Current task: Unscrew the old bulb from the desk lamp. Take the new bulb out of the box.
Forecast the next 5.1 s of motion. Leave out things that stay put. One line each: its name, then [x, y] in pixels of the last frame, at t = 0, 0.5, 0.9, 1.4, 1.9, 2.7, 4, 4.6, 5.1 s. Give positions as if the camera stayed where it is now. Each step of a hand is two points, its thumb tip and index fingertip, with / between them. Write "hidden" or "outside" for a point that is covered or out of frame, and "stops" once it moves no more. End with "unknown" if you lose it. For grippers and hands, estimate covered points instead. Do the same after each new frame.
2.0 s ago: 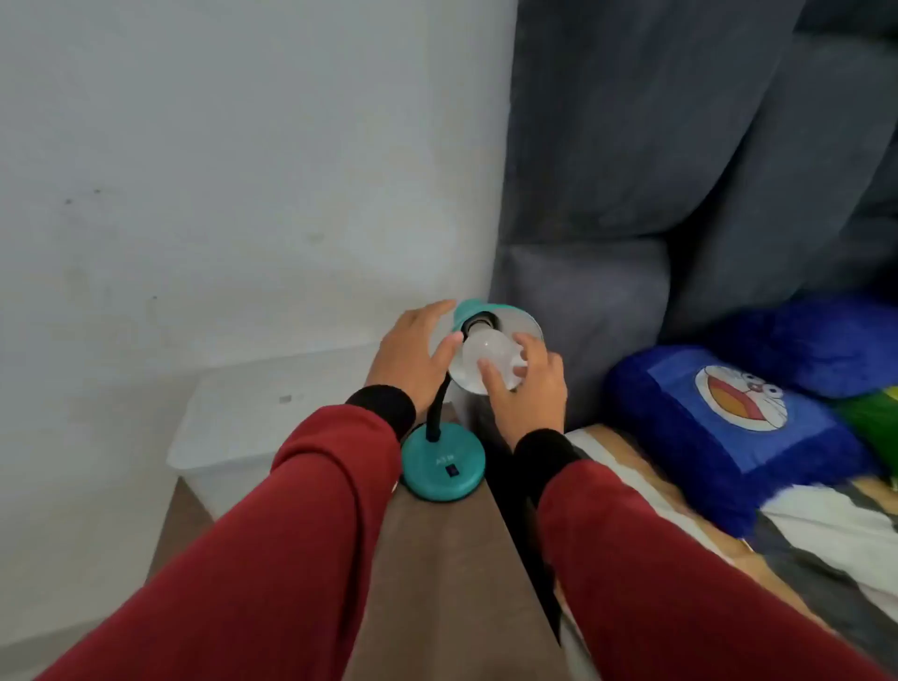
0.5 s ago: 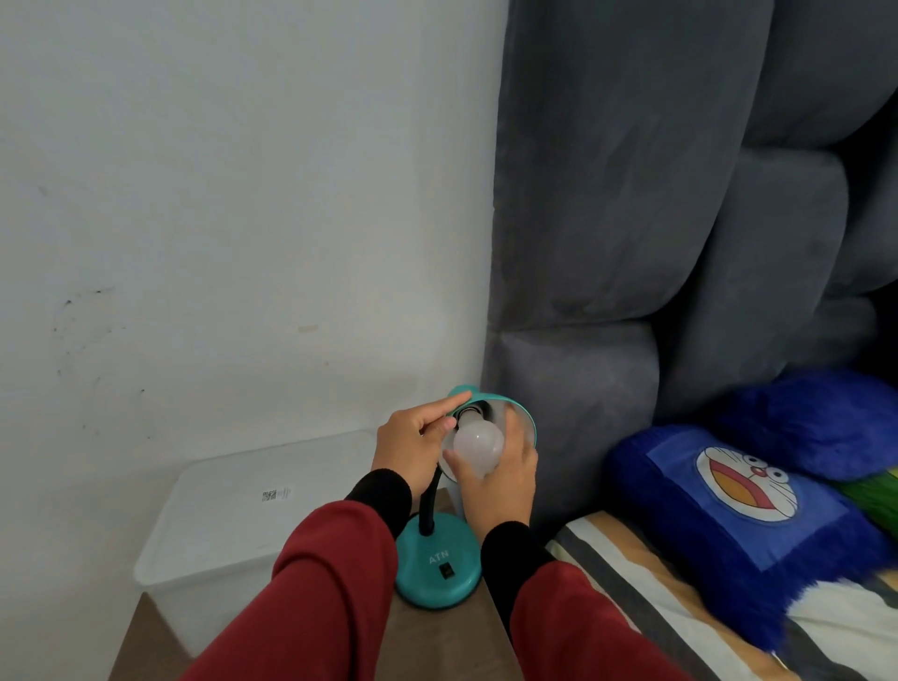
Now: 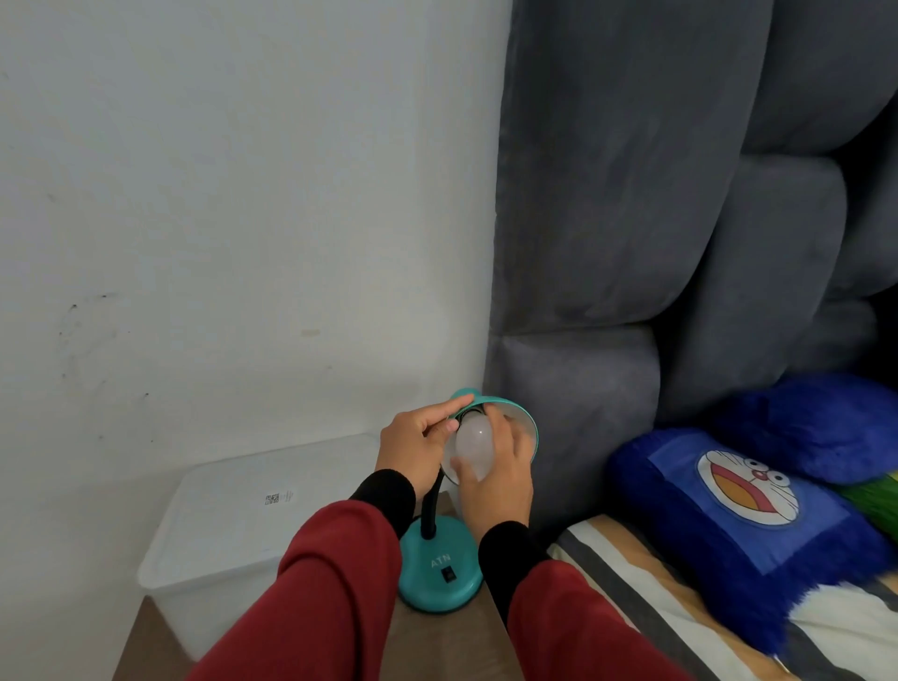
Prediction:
white light bulb: [476, 441] [474, 441] [480, 442] [478, 443] [478, 441] [487, 445] [457, 569] [397, 666] [384, 669]
blue and white bulb box: hidden hidden hidden hidden hidden hidden outside [318, 657] [320, 653]
left hand: [452, 420]/[472, 395] [451, 419]/[471, 393] [450, 418]/[470, 393] [453, 420]/[473, 393] [452, 420]/[471, 393] [453, 420]/[473, 393] [284, 621]/[276, 605] [297, 652]/[302, 613] [300, 656]/[302, 617]
right hand: [457, 456]/[486, 404] [450, 461]/[486, 405] [448, 447]/[495, 414] [454, 460]/[485, 411] [447, 449]/[492, 411] [460, 452]/[505, 426] [431, 574]/[468, 532] outside/[413, 638] outside/[403, 635]

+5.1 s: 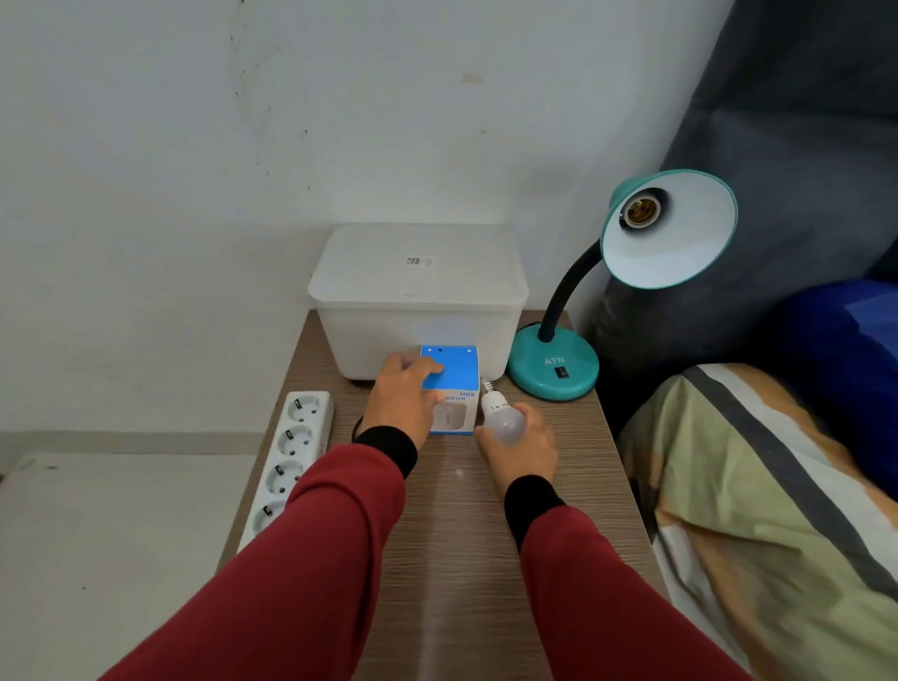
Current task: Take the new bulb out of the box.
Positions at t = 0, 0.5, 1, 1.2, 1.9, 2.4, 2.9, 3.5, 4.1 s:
white light bulb: hidden hidden hidden hidden [447, 372] [443, 367] [475, 332] [533, 351] [510, 361]
left hand: [432, 387]/[434, 362] [433, 382]/[416, 352] [433, 386]/[420, 346] [433, 384]/[420, 340] [440, 377]/[436, 296] [442, 381]/[437, 294] [442, 378]/[438, 295] [447, 361]/[450, 323] [449, 372]/[457, 344]
right hand: [478, 424]/[514, 404] [474, 386]/[499, 363] [466, 389]/[483, 368] [468, 389]/[485, 364] [450, 372]/[465, 350] [438, 382]/[442, 347] [477, 328]/[493, 292] [556, 339]/[547, 321] [531, 347]/[524, 330]

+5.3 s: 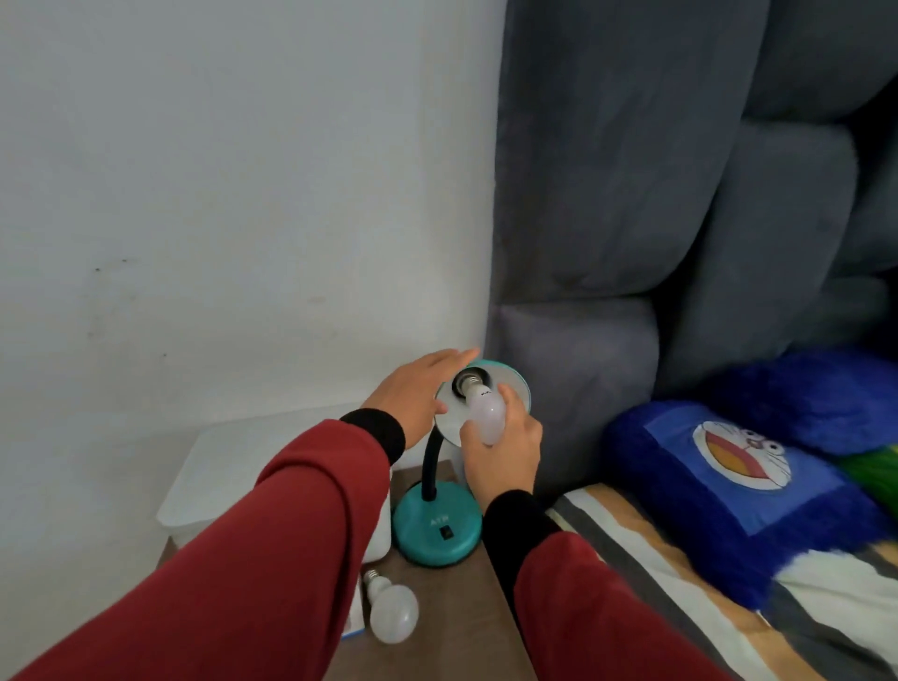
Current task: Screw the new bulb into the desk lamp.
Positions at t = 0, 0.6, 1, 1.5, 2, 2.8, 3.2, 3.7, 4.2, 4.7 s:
right hand: [470, 419]/[502, 378] [465, 381]/[504, 389] [451, 404]/[500, 390] [466, 394]/[495, 407] [462, 407]/[498, 387] [457, 411]/[508, 380] [466, 402]/[496, 384] [461, 404]/[495, 373] [458, 397]/[502, 376] [469, 396]/[502, 380]

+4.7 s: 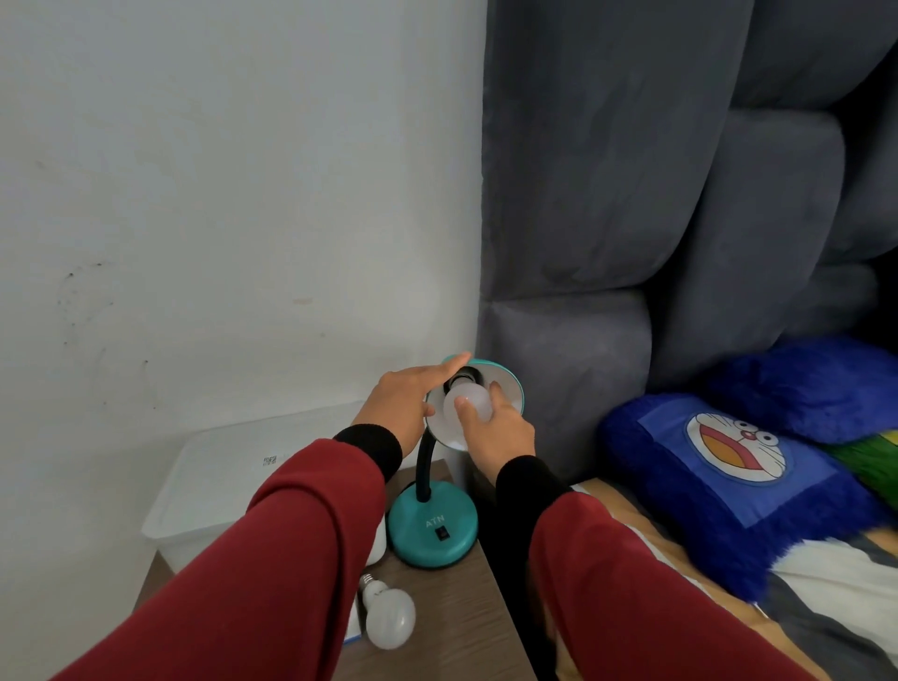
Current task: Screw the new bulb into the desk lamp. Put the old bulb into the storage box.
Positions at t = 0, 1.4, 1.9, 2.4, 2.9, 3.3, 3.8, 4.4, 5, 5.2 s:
white storage box lid: [264, 463] [264, 463] [264, 463] [260, 458] [240, 478] outside outside outside outside outside
left hand: [410, 399]/[467, 349] [176, 548]/[156, 531] [229, 498]/[198, 460] [232, 482]/[193, 453] [203, 506]/[152, 483] outside outside outside outside outside
right hand: [462, 396]/[494, 379] [330, 530]/[366, 485] [321, 474]/[351, 433] [323, 455]/[359, 424] [316, 477]/[364, 437] outside/[420, 633] outside outside [378, 673]/[397, 628] [359, 655]/[393, 561]

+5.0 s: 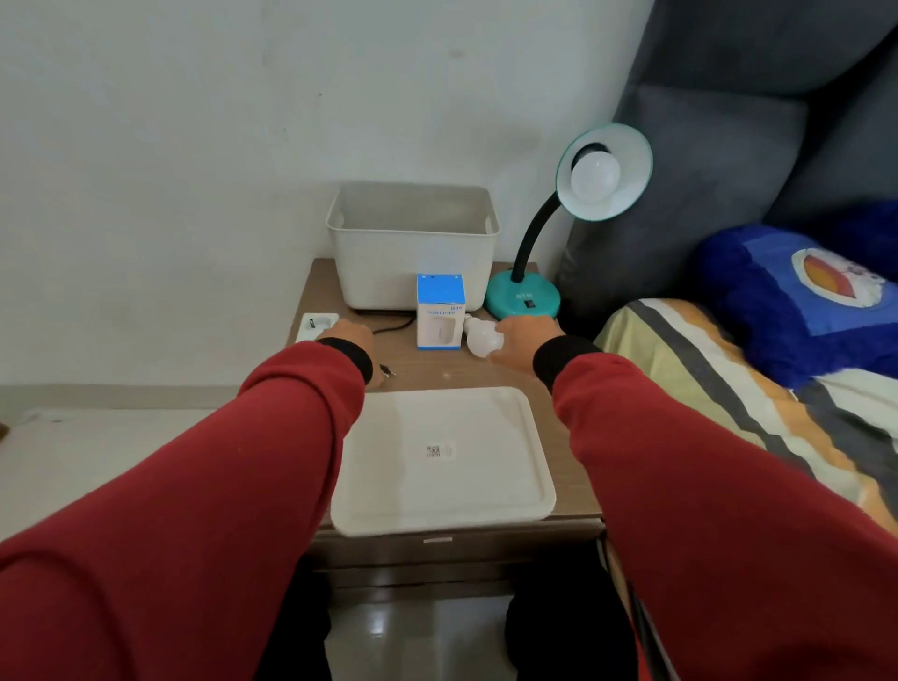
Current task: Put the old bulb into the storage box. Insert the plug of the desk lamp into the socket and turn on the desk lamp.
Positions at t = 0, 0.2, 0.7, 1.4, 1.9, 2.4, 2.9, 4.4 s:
white light bulb: [483, 337] [485, 332] [482, 336] [496, 175] [448, 212] [435, 234] [444, 223] [444, 223]
left hand: [375, 365]/[357, 360] [363, 338]/[351, 333] [359, 336]/[346, 332] [367, 193]/[353, 183] [379, 207]/[373, 204] [382, 233]/[373, 232] [376, 199]/[372, 198] [399, 465]/[362, 438]
right hand: [488, 342]/[500, 330] [470, 340]/[500, 295] [463, 339]/[492, 311] [474, 176]/[500, 156] [436, 216]/[449, 202] [431, 241]/[436, 225] [449, 216]/[462, 212] [488, 460]/[514, 423]

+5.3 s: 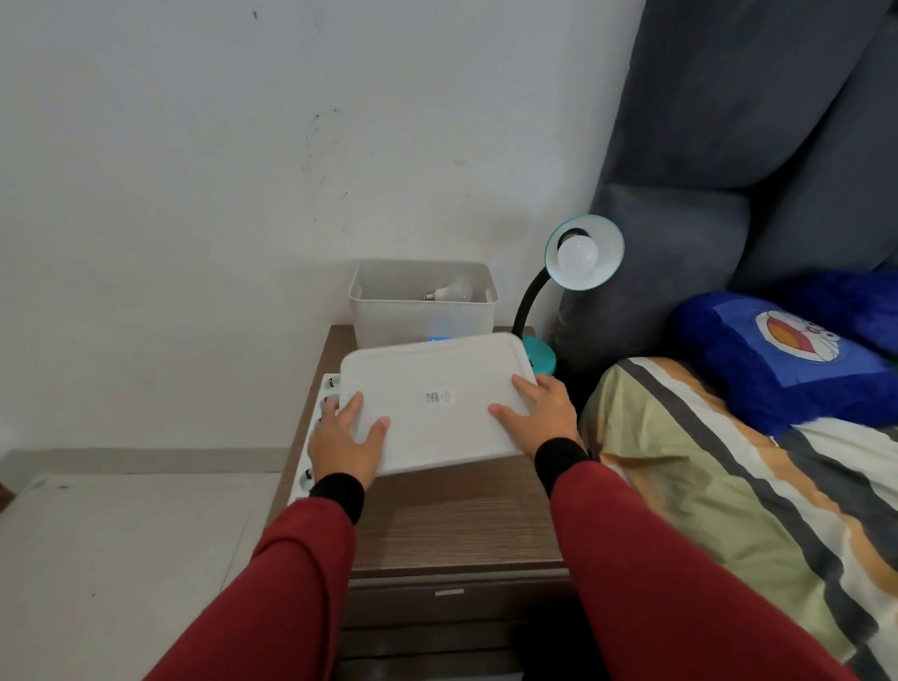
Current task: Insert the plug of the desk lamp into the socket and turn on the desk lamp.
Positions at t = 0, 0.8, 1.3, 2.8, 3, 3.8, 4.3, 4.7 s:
white storage box lid: [438, 400] [423, 264] [423, 276] stops
black lamp plug: [390, 422] [390, 422] [390, 422] [390, 422] [385, 420] [371, 405] [335, 412] [328, 413]
left hand: [383, 414]/[356, 394] [381, 267]/[362, 255] [378, 274]/[362, 268] [306, 373]/[293, 379] [318, 407]/[299, 407] [316, 436]/[317, 406] stops
right hand: [493, 404]/[517, 379] [463, 268]/[487, 262] [461, 276]/[482, 275] [391, 386]/[406, 385] [382, 408]/[387, 404] [364, 402]/[358, 379] [319, 410]/[326, 387] [313, 415]/[310, 401]

